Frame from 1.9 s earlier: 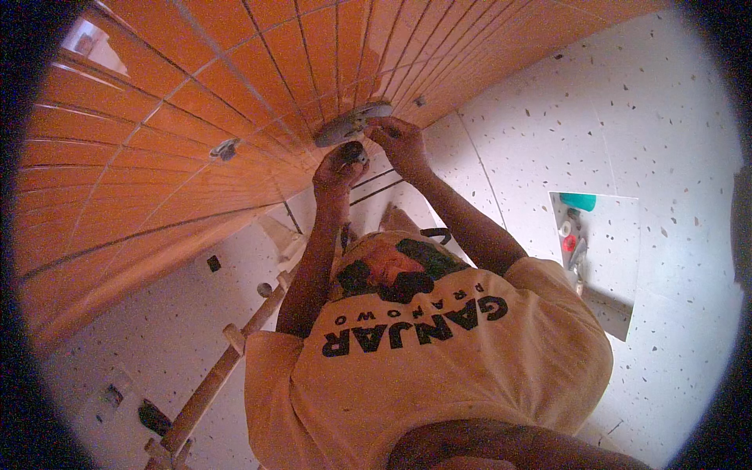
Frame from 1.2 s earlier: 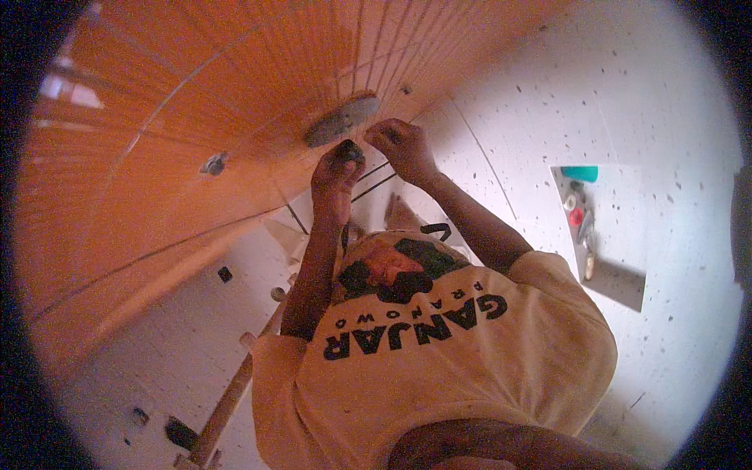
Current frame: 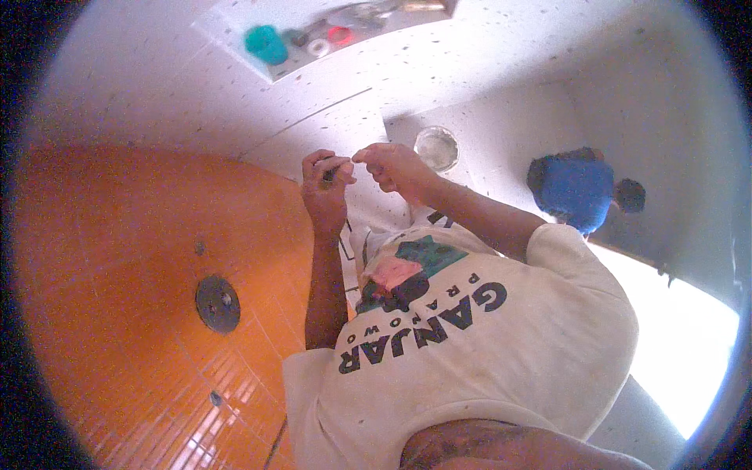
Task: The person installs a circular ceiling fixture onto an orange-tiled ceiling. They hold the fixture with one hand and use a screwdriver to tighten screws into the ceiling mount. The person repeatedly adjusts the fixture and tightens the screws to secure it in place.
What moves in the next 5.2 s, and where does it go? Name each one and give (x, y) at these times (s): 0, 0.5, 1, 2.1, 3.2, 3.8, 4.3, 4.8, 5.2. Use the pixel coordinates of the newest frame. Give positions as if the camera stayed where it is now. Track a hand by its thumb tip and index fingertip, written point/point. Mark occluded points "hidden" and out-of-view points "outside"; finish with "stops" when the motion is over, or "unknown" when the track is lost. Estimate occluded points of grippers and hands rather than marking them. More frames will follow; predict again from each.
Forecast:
round dark metal knob: (334, 174) (408, 137) (434, 147) (465, 165) (500, 177) (513, 167) (516, 174) (509, 175) (509, 175)
small metal hex key: hidden hidden (458, 142) (483, 173) (510, 178) (519, 186) (518, 188) (514, 187) (509, 184)
left hand: (347, 166)/(344, 162) (400, 128)/(405, 121) (432, 134)/(442, 133) (461, 149)/(470, 149) (503, 169)/(507, 167) (514, 183)/(523, 148) (516, 193)/(525, 159) (509, 194)/(516, 160) (510, 193)/(518, 160)
right hand: (362, 158)/(357, 166) (447, 158)/(445, 145) (473, 145)/(473, 134) (488, 179)/(489, 174) (518, 192)/(514, 186) (528, 200)/(523, 192) (525, 201)/(522, 194) (521, 200)/(518, 193) (519, 194)/(513, 189)

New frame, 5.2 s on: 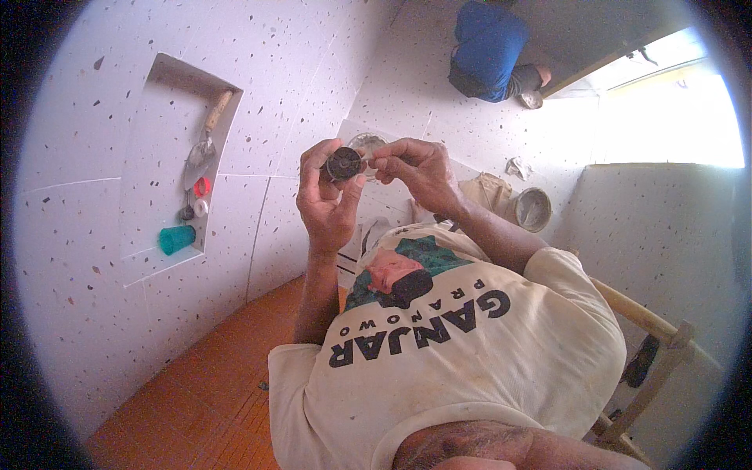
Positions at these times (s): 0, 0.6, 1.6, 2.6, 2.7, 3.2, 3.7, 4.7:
round dark metal knob: (343, 163) (346, 171) (342, 174) (336, 170) (337, 171) (336, 171) (340, 171) (324, 171)
left hand: (361, 174)/(337, 145) (362, 181)/(339, 149) (368, 178)/(338, 151) (360, 171)/(333, 150) (360, 172)/(333, 151) (362, 175)/(331, 150) (368, 177)/(335, 147) (349, 171)/(316, 148)
right hand: (382, 159)/(376, 159) (380, 168)/(373, 158) (374, 167)/(378, 167) (382, 182)/(372, 171) (382, 179)/(374, 172) (382, 164)/(379, 167) (387, 164)/(385, 166) (375, 163)/(368, 163)

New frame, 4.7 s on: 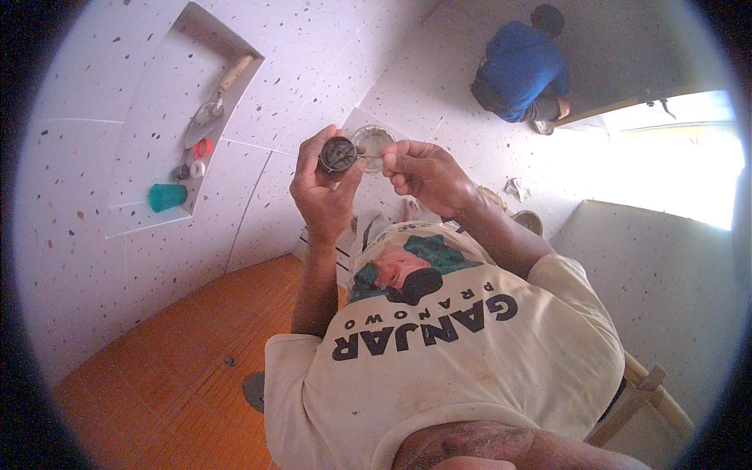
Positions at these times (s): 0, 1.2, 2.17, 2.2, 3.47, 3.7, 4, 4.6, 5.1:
round dark metal knob: (337, 154) (271, 238) (274, 387) (274, 389) (281, 411) (283, 409) (281, 409) (284, 413) (286, 413)
small metal hex key: (370, 156) (297, 222) (268, 374) (268, 376) (270, 416) hidden hidden hidden (274, 421)
left hand: (363, 159)/(334, 129) (289, 237)/(253, 224) (275, 384)/(272, 382) (276, 387)/(273, 385) (292, 417)/(285, 410) (294, 415)/(285, 407) (294, 417)/(285, 409) stops
right hand: (391, 157)/(383, 155) (304, 209)/(304, 210) (264, 369)/(257, 363) (263, 372)/(257, 366) (268, 414)/(263, 410) (269, 420)/(262, 418) (270, 426)/(263, 423) (271, 430)/(267, 432) (267, 417)/(265, 419)

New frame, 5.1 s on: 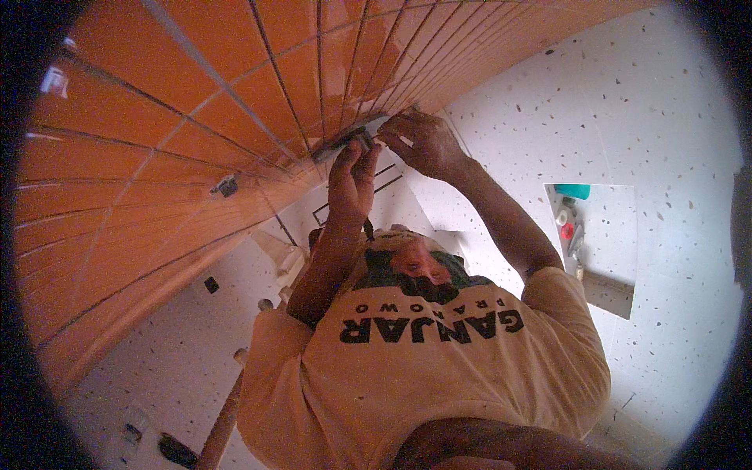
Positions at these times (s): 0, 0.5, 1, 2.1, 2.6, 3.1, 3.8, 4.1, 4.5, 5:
right hand: (389, 138)/(386, 131) (378, 137)/(373, 127) (373, 140)/(371, 132) (380, 135)/(373, 132) (370, 134)/(369, 122) (386, 138)/(369, 128) (376, 132)/(370, 121) (367, 135)/(370, 137) (379, 134)/(366, 118) (390, 145)/(385, 137)

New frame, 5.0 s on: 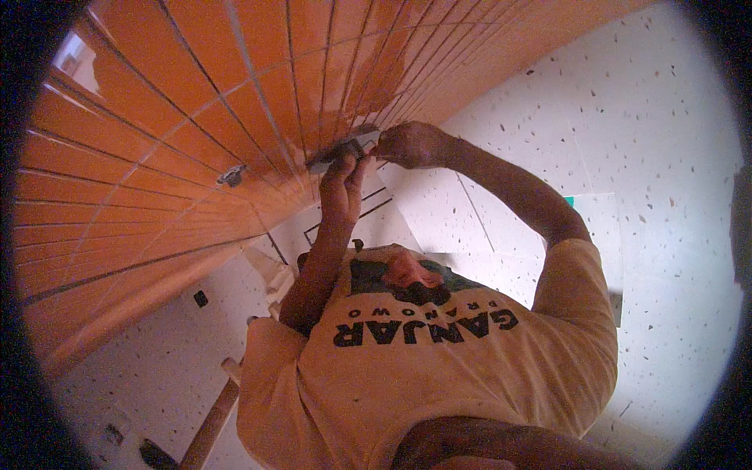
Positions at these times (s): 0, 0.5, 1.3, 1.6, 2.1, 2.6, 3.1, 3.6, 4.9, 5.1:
right hand: (383, 158)/(379, 151) (386, 147)/(375, 140) (375, 141)/(370, 125) (378, 140)/(368, 130) (372, 143)/(370, 136) (378, 140)/(365, 132) (381, 142)/(369, 135) (372, 148)/(368, 144) (379, 144)/(373, 136) (379, 146)/(373, 139)

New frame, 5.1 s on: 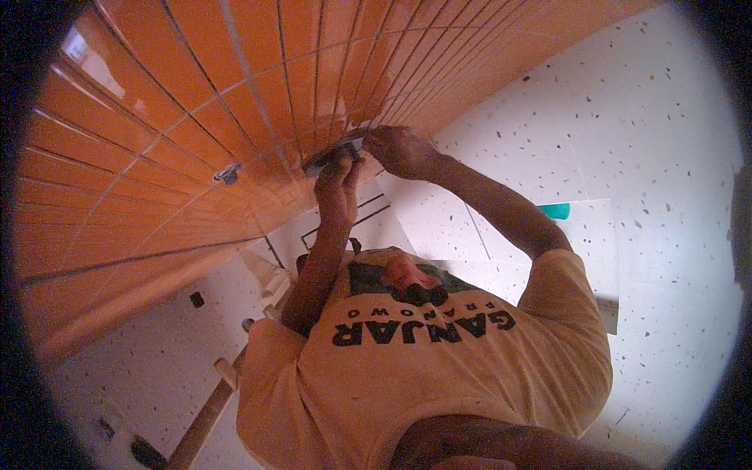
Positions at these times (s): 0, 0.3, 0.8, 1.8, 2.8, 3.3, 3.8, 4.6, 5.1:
left hand: (343, 162)/(343, 151) (347, 159)/(351, 149) (351, 157)/(351, 153) (355, 154)/(348, 155) (348, 155)/(343, 154) (336, 153)/(342, 164) (337, 157)/(338, 167) stops
right hand: (370, 151)/(365, 145) (370, 146)/(367, 138) (373, 149)/(372, 150) (372, 153)/(379, 161) (378, 149)/(363, 145) (371, 145)/(360, 156) (375, 154)/(355, 153) stops

